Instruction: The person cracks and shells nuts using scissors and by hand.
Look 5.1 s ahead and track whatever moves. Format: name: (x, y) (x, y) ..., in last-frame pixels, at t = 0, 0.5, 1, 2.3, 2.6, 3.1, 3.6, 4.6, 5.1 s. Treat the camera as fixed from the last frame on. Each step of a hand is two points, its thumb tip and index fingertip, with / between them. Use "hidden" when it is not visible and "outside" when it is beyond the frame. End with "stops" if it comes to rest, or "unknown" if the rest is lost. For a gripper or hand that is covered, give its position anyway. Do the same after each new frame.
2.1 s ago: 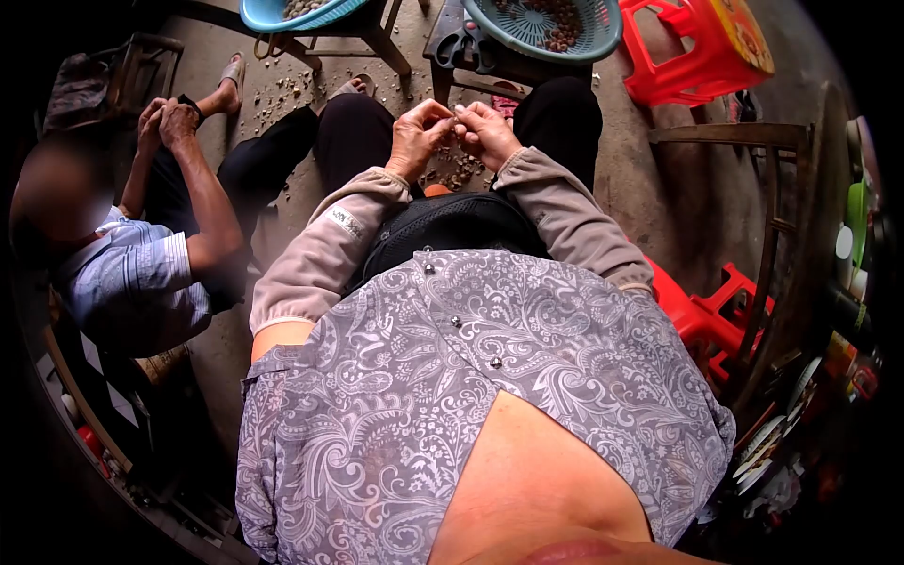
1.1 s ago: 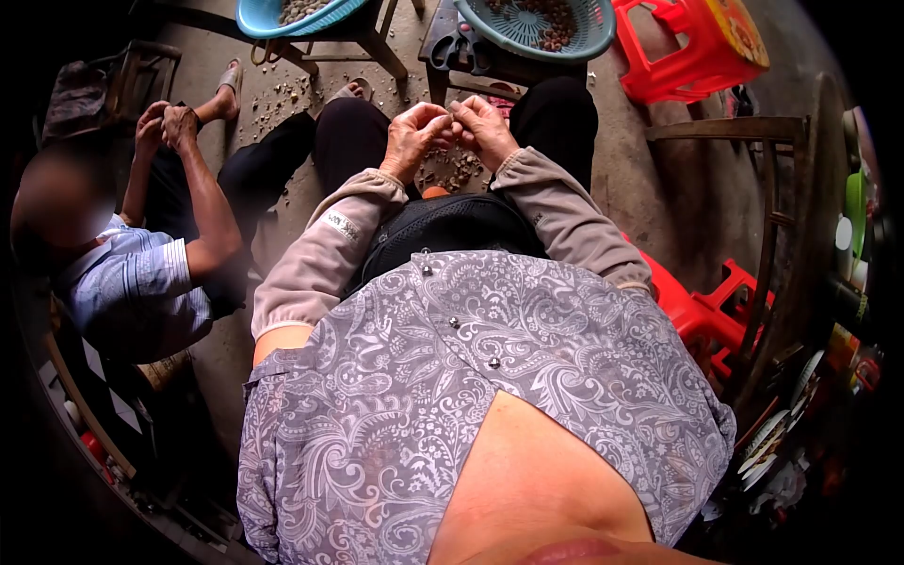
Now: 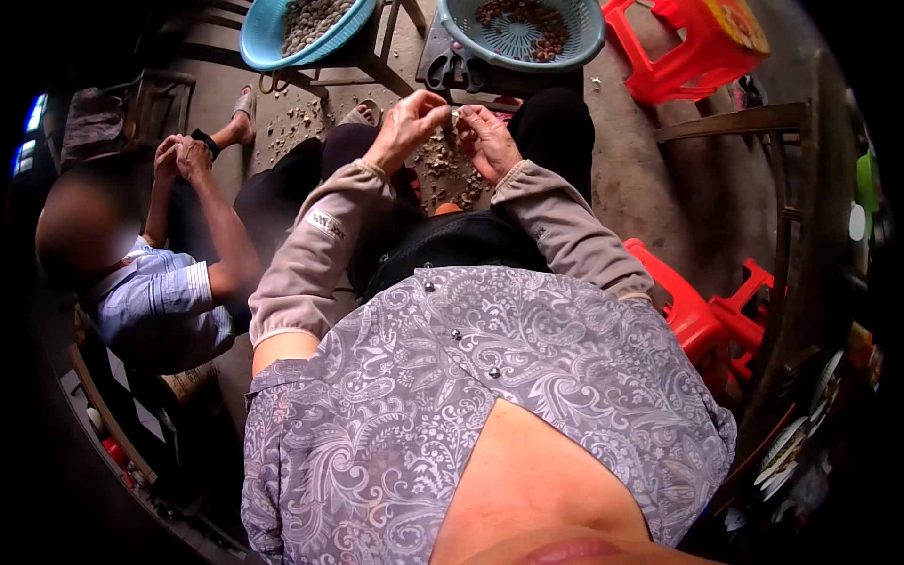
dark-handled scissors: (455, 66) (455, 66) (455, 66) (455, 66) (455, 66) (455, 66) (455, 66) (457, 69) (409, 131)
small nut in shell: (455, 114) (442, 133) (442, 139) (445, 133) (440, 133) (440, 137) (443, 122) (467, 117) (447, 114)
left hand: (448, 108)/(444, 106) (442, 138)/(435, 137) (445, 141)/(433, 138) (440, 136)/(440, 130) (428, 125)/(445, 135) (420, 133)/(429, 131) (436, 27)/(437, 18) (470, 76)/(448, 43) (420, 154)/(416, 156)
right hand: (468, 111)/(464, 112) (445, 129)/(448, 132) (441, 139)/(449, 141) (447, 123)/(446, 136) (437, 131)/(449, 136) (439, 134)/(453, 140) (454, 116)/(446, 120) (470, 118)/(469, 115) (458, 111)/(455, 110)

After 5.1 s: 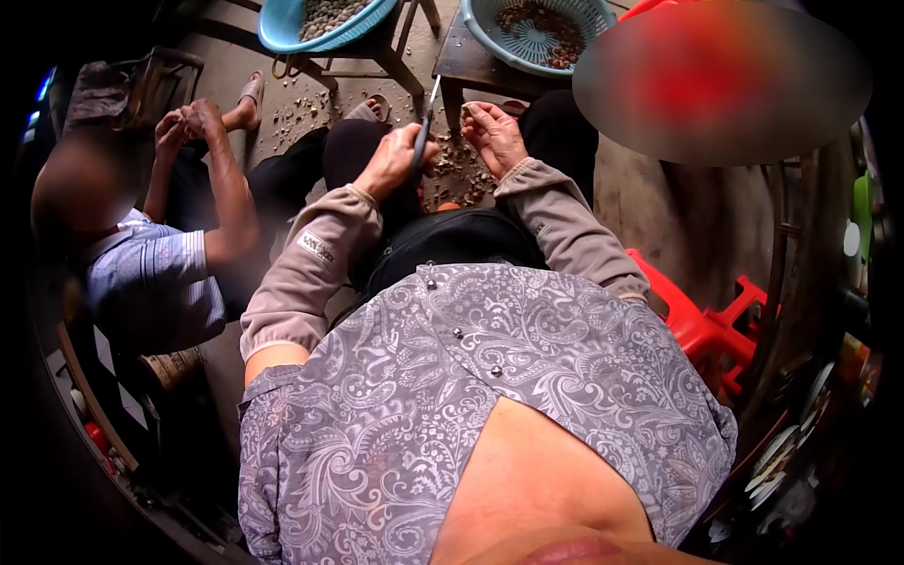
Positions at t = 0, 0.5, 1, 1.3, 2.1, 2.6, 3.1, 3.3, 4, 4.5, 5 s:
dark-handled scissors: (427, 121) (446, 138) (443, 139) (434, 149) (442, 140) (440, 150) (441, 84) (456, 50) (466, 61) stops
small nut in shell: (465, 109) (461, 118) (455, 116) (451, 119) (455, 116) (451, 116) (468, 108) (477, 105) (475, 103) (458, 119) (455, 125)
left hand: (436, 145)/(431, 148) (441, 161)/(434, 128) (438, 167)/(431, 132) (444, 167)/(437, 140) (439, 168)/(431, 126) (443, 173)/(440, 138) (442, 98)/(425, 82) (460, 66)/(441, 53) (463, 84)/(465, 93) (455, 124)/(454, 127) (454, 133)/(456, 128)
right hand: (476, 107)/(472, 106) (466, 117)/(464, 115) (458, 115)/(459, 115) (458, 116)/(458, 116) (460, 114)/(458, 113) (458, 115)/(457, 115) (478, 107)/(477, 103) (487, 104)/(488, 99) (485, 101)/(483, 100) (465, 112)/(466, 112) (459, 120)/(462, 122)

